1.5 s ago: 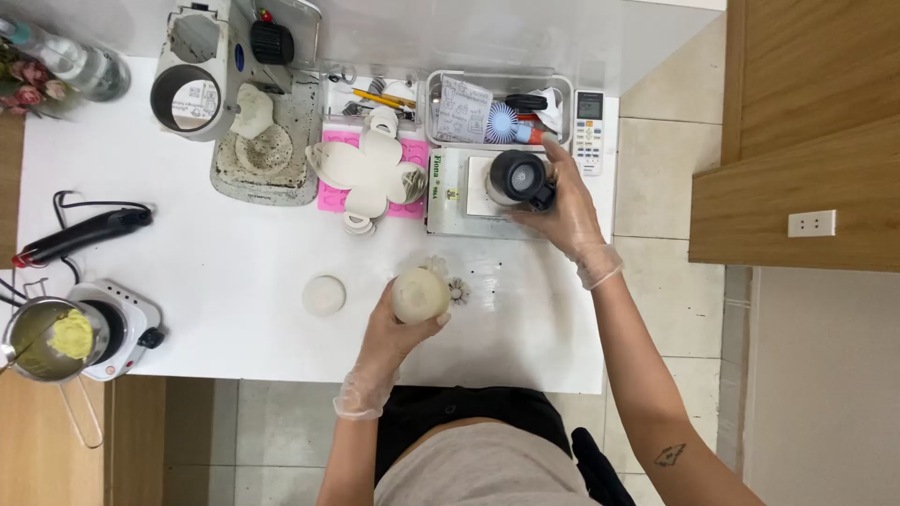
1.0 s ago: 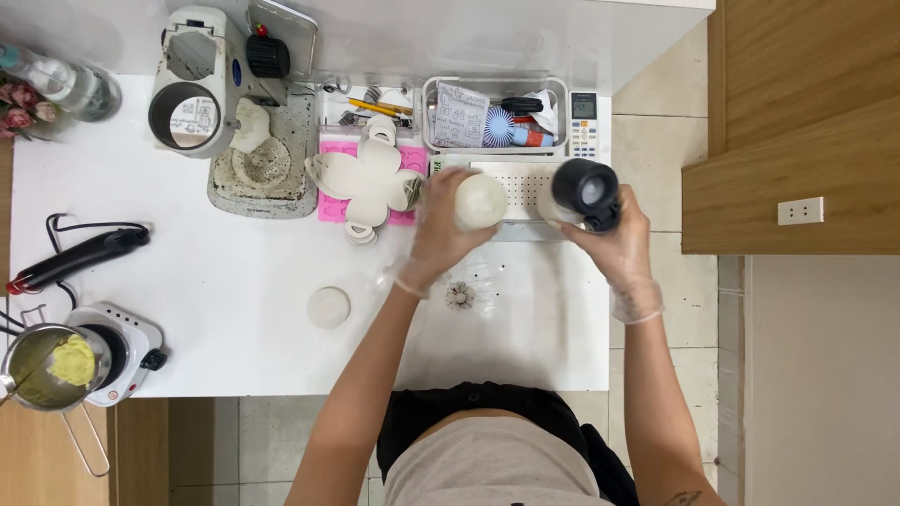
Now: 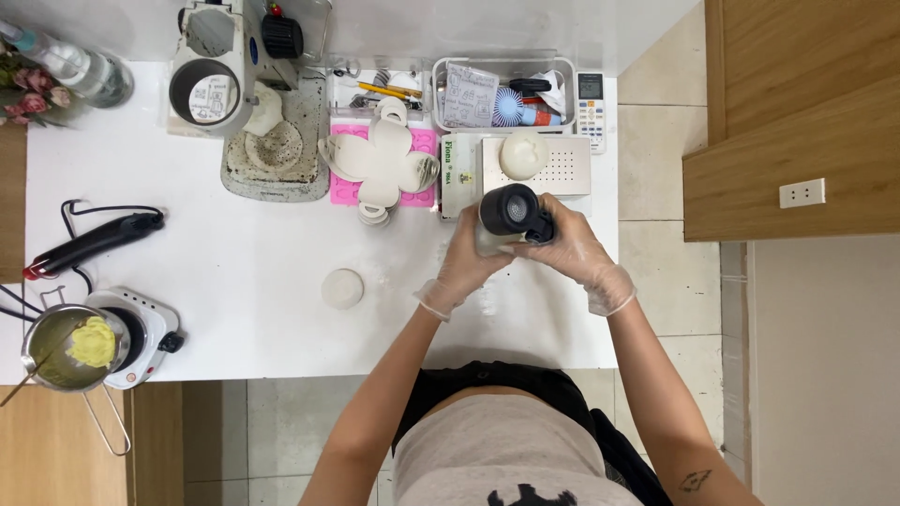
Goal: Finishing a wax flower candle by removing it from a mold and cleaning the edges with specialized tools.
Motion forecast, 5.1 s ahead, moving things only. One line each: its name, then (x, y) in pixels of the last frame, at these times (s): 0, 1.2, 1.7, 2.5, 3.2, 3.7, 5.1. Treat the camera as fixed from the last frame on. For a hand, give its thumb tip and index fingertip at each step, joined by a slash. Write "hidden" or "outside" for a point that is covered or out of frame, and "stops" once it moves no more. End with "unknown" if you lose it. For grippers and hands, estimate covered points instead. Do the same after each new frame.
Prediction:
translucent silicone cup mold: (523, 155) (436, 255) (434, 252) (434, 234) (176, 270) (206, 181) (259, 243)
cream wax flower candle: (523, 153) (435, 255) (432, 253) (431, 232) (173, 270) (207, 179) (258, 243)
bottle with black flip lid: (508, 218) (535, 150) (544, 153) (560, 133) stops
left hand: (516, 255)/(489, 198) (467, 271)/(429, 212) (473, 267)/(421, 202) (463, 255)/(392, 155) (143, 281)/(136, 211) (209, 219)/(178, 140) (204, 222)/(262, 217)
right hand: (511, 253)/(525, 220) (551, 179)/(561, 145) (569, 195)/(605, 129) (503, 181)/(456, 168) (220, 232)/(228, 206) (223, 214)/(226, 173) (286, 211)/(291, 214)

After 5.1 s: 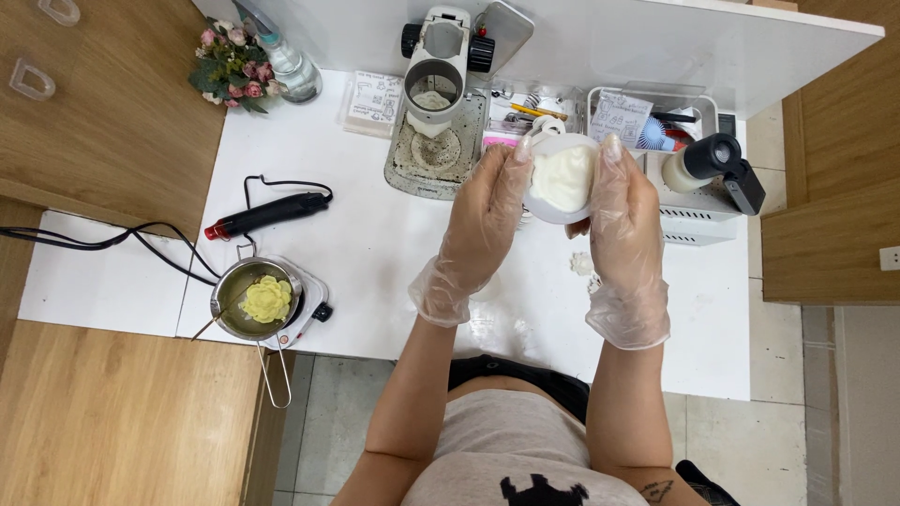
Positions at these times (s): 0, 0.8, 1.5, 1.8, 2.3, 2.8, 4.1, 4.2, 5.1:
translucent silicone cup mold: (562, 179) (575, 205) (550, 174) (538, 179) (553, 184) (541, 195) (541, 202) (543, 202) (536, 216)
cream wax flower candle: (561, 179) (575, 204) (554, 174) (539, 179) (553, 182) (541, 193) (538, 189) (540, 189) (532, 214)
left hand: (518, 158)/(535, 169) (557, 170)/(545, 204) (531, 156)/(529, 166) (518, 152)/(524, 147) (526, 163)/(530, 159) (512, 169)/(516, 165) (503, 162)/(541, 175) (504, 166)/(543, 178) (511, 177)/(536, 178)
right hand: (617, 146)/(566, 167) (612, 152)/(582, 181) (590, 159)/(560, 165) (573, 166)/(558, 154) (586, 159)/(559, 173) (570, 172)/(555, 191) (563, 200)/(551, 172) (562, 204)/(553, 172) (548, 220)/(541, 174)

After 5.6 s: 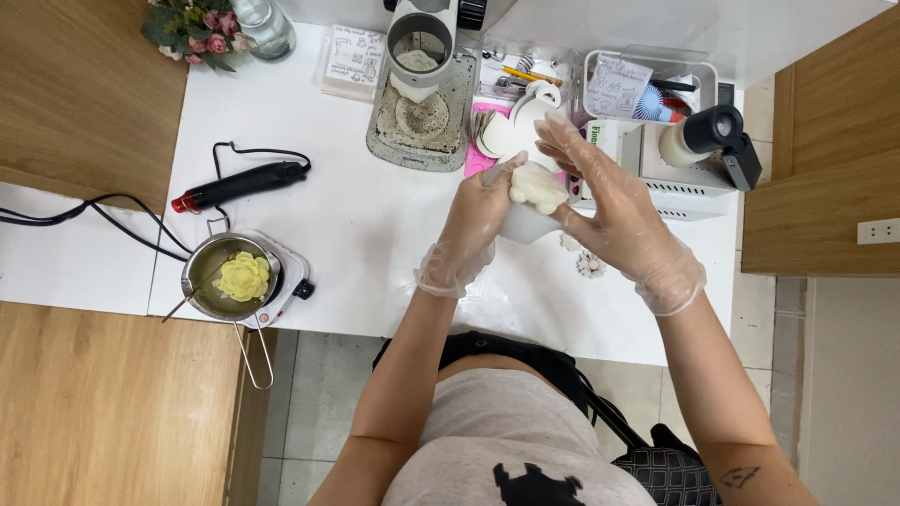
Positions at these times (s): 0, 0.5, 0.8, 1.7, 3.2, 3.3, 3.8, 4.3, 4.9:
translucent silicone cup mold: (527, 214) (537, 219) (538, 219) (546, 221) (448, 251) (449, 252) (446, 262) (440, 271) (409, 282)
cream wax flower candle: (537, 188) (548, 192) (549, 195) (575, 193) (577, 301) (576, 299) (561, 274) (565, 280) (565, 280)
left hand: (518, 160)/(538, 170) (530, 173)/(546, 175) (535, 177)/(545, 183) (536, 183)/(550, 204) (447, 254)/(437, 249) (448, 255)/(438, 252) (447, 265)/(437, 261) (440, 274)/(428, 268) (400, 290)/(395, 267)
right hand: (544, 211)/(553, 114) (543, 208)/(539, 150) (542, 208)/(535, 162) (544, 210)/(550, 179) (596, 301)/(586, 296) (592, 296)/(581, 295) (583, 277)/(563, 280) (564, 292)/(549, 290) (438, 314)/(446, 251)

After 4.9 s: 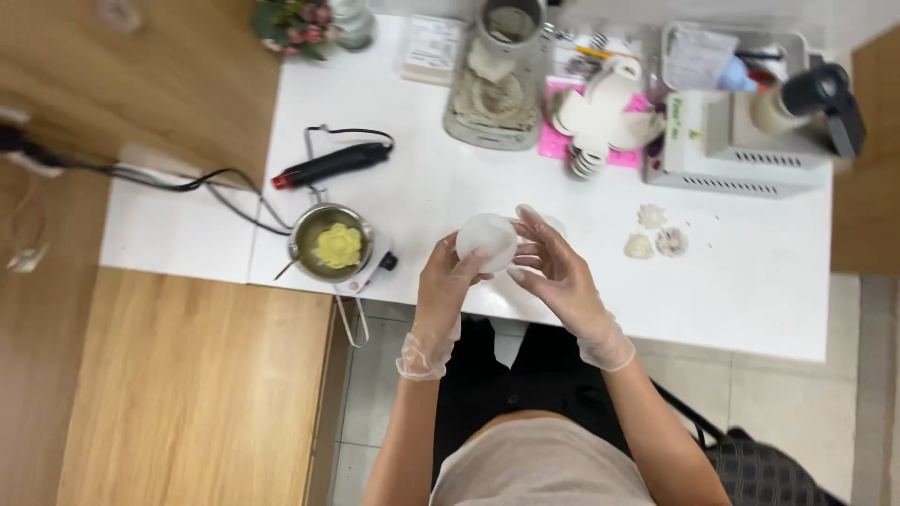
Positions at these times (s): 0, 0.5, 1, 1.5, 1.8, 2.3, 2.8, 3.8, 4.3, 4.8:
translucent silicone cup mold: (487, 243) (338, 367) (207, 475) outside outside outside outside hidden hidden hidden
small round white mold: (551, 228) (551, 228) (551, 228) (551, 228) (551, 228) (551, 228) (551, 228) (551, 228) (551, 228) (539, 317)
left hand: (479, 249)/(471, 232) (331, 373)/(328, 347) outside/(207, 503) outside outside outside outside (504, 425)/(504, 411) (539, 343)/(549, 295) (541, 340)/(537, 280)
right hand: (515, 272)/(524, 215) (355, 410)/(319, 319) outside/(163, 461) outside outside outside outside (636, 370)/(635, 346) (631, 403)/(626, 381) (601, 391)/(600, 374)

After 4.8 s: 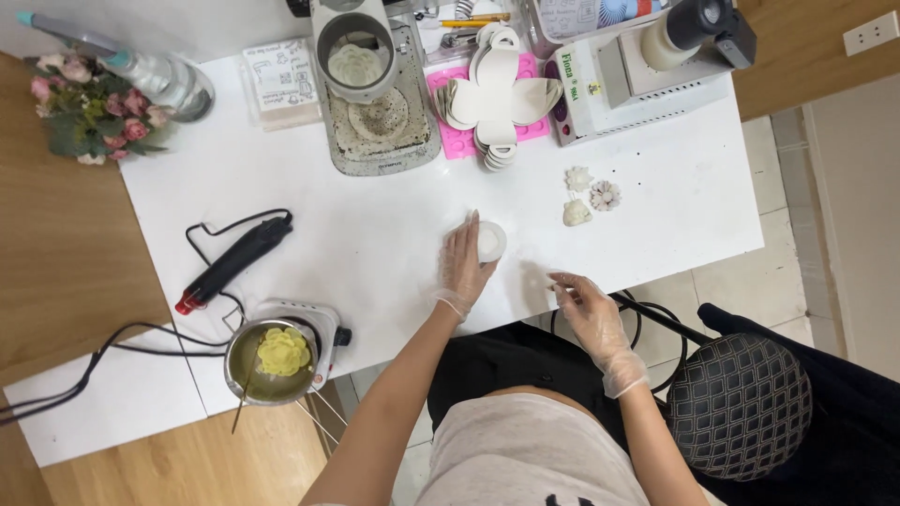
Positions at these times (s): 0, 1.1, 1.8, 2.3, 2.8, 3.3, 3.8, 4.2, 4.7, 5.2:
small round white mold: (487, 242) (352, 131) stops
left hand: (496, 262)/(470, 211) (488, 159)/(456, 153) (458, 172)/(442, 158) (456, 171)/(453, 169) (424, 204)/(419, 201) (259, 352)/(242, 355) (244, 367)/(239, 367) (407, 354)/(401, 345) (433, 357)/(429, 350) (491, 344)/(486, 334)
right hand: (557, 291)/(553, 275) (555, 293)/(554, 286) (560, 295)/(558, 289) (566, 300)/(563, 293) (554, 291)/(548, 282) (529, 259)/(517, 253) (524, 235)/(509, 223) (476, 206)/(474, 157) (503, 202)/(508, 209) (586, 241)/(575, 249)

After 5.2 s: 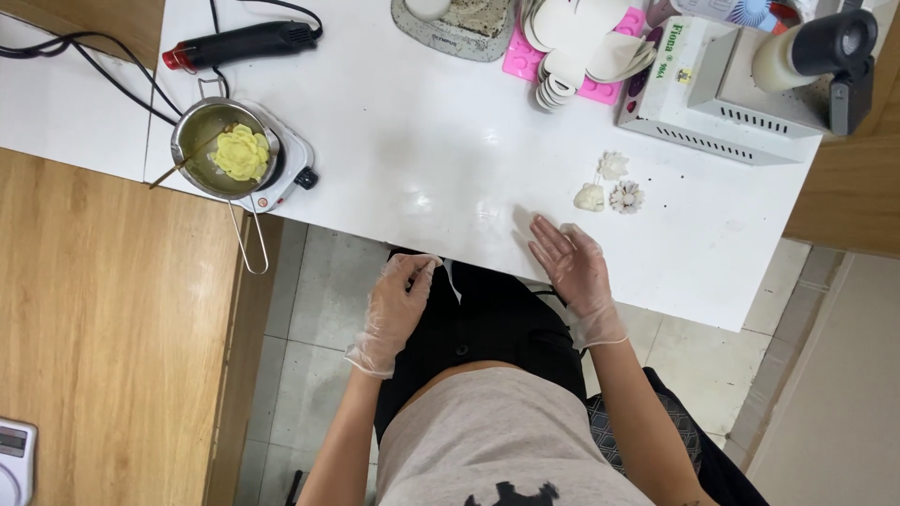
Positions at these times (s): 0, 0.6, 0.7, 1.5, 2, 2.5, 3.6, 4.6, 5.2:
left hand: (431, 268)/(432, 258) (455, 300)/(457, 291) (446, 298)/(449, 290) (235, 264)/(239, 254) (287, 270)/(295, 260) (407, 299)/(412, 288) (441, 304)/(442, 296) (424, 315)/(427, 305) (424, 313)/(426, 304)
right hand: (572, 229)/(559, 232) (599, 258)/(586, 265) (581, 248)/(572, 251) (251, 142)/(247, 118) (323, 180)/(323, 162) (520, 232)/(533, 224) (514, 260)/(530, 224) (512, 258)/(547, 231) (526, 285)/(560, 258)

